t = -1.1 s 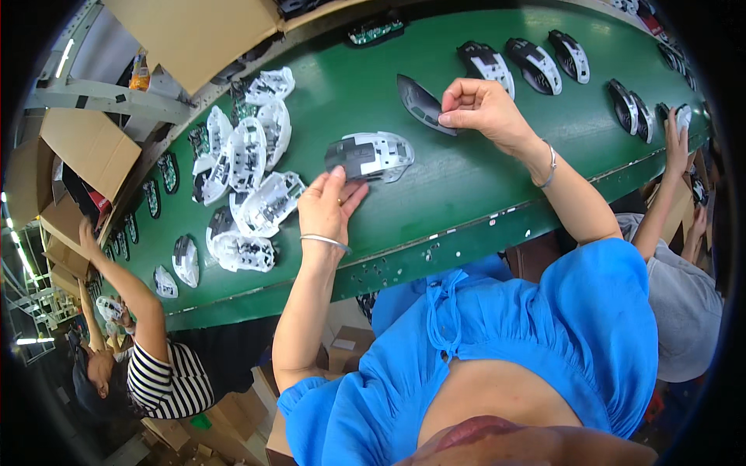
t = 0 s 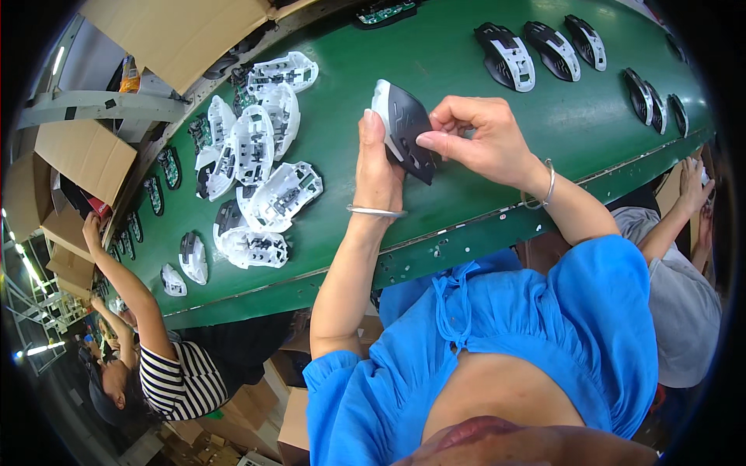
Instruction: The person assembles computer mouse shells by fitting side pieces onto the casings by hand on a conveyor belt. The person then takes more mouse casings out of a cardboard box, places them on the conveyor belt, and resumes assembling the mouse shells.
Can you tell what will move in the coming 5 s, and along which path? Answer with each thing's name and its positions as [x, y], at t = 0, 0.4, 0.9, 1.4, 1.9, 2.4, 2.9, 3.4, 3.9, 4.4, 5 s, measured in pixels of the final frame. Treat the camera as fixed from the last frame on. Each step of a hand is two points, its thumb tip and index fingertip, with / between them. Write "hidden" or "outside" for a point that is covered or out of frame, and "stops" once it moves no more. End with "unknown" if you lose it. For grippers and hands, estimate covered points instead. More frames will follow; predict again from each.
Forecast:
white and black mouse shell: [390, 126] [397, 126] [399, 126] [423, 147] [401, 141] [402, 146] [471, 39] stops
black curved side piece: [410, 133] [418, 126] [425, 138] [443, 160] [414, 150] [416, 157] [462, 47] [473, 55] stops
white and black mouse shell: [283, 73] [283, 73] [283, 73] [283, 73] [283, 73] [283, 73] [286, 61] [263, 37] [376, 130] [380, 155] [338, 182]
black curved side piece: hidden hidden hidden hidden hidden hidden hidden hidden hidden outside [435, 107]
left hand: [355, 110]/[403, 109] [435, 140]/[382, 109] [429, 157]/[377, 105] [442, 184]/[400, 116] [406, 183]/[380, 137] [397, 189]/[379, 139] [348, 70]/[300, 28] [280, 50]/[260, 24] [356, 120]/[354, 98] [431, 150]/[404, 130] [388, 166]/[348, 143]
right hand: [424, 139]/[435, 134] [429, 144]/[450, 138] [444, 145]/[432, 129] [441, 148]/[437, 136] [415, 159]/[394, 113] [414, 166]/[399, 126] [455, 59]/[483, 22] outside outside outside [459, 80]/[435, 68]

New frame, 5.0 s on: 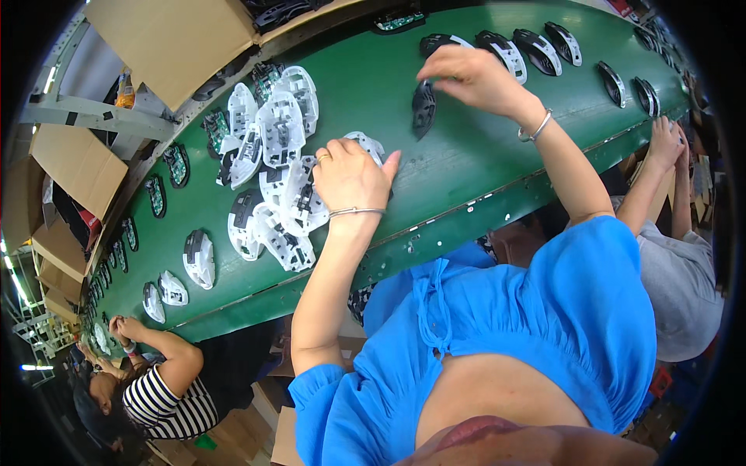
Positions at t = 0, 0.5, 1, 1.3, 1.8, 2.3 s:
white and black mouse shell: [362, 155] [365, 135] [358, 150] [358, 148] [342, 148] [353, 151]
black curved side piece: [423, 108] [440, 113] [459, 112] [438, 99] [361, 146] [382, 154]
left hand: [385, 159]/[351, 141] [378, 141]/[353, 113] [356, 146]/[353, 133] [346, 141]/[350, 124] [318, 141]/[358, 129] [383, 166]/[329, 124]
right hand: [440, 87]/[423, 78] [446, 130]/[447, 118] [469, 115]/[475, 109] [449, 103]/[447, 96] [372, 148]/[381, 145] [380, 155]/[371, 133]

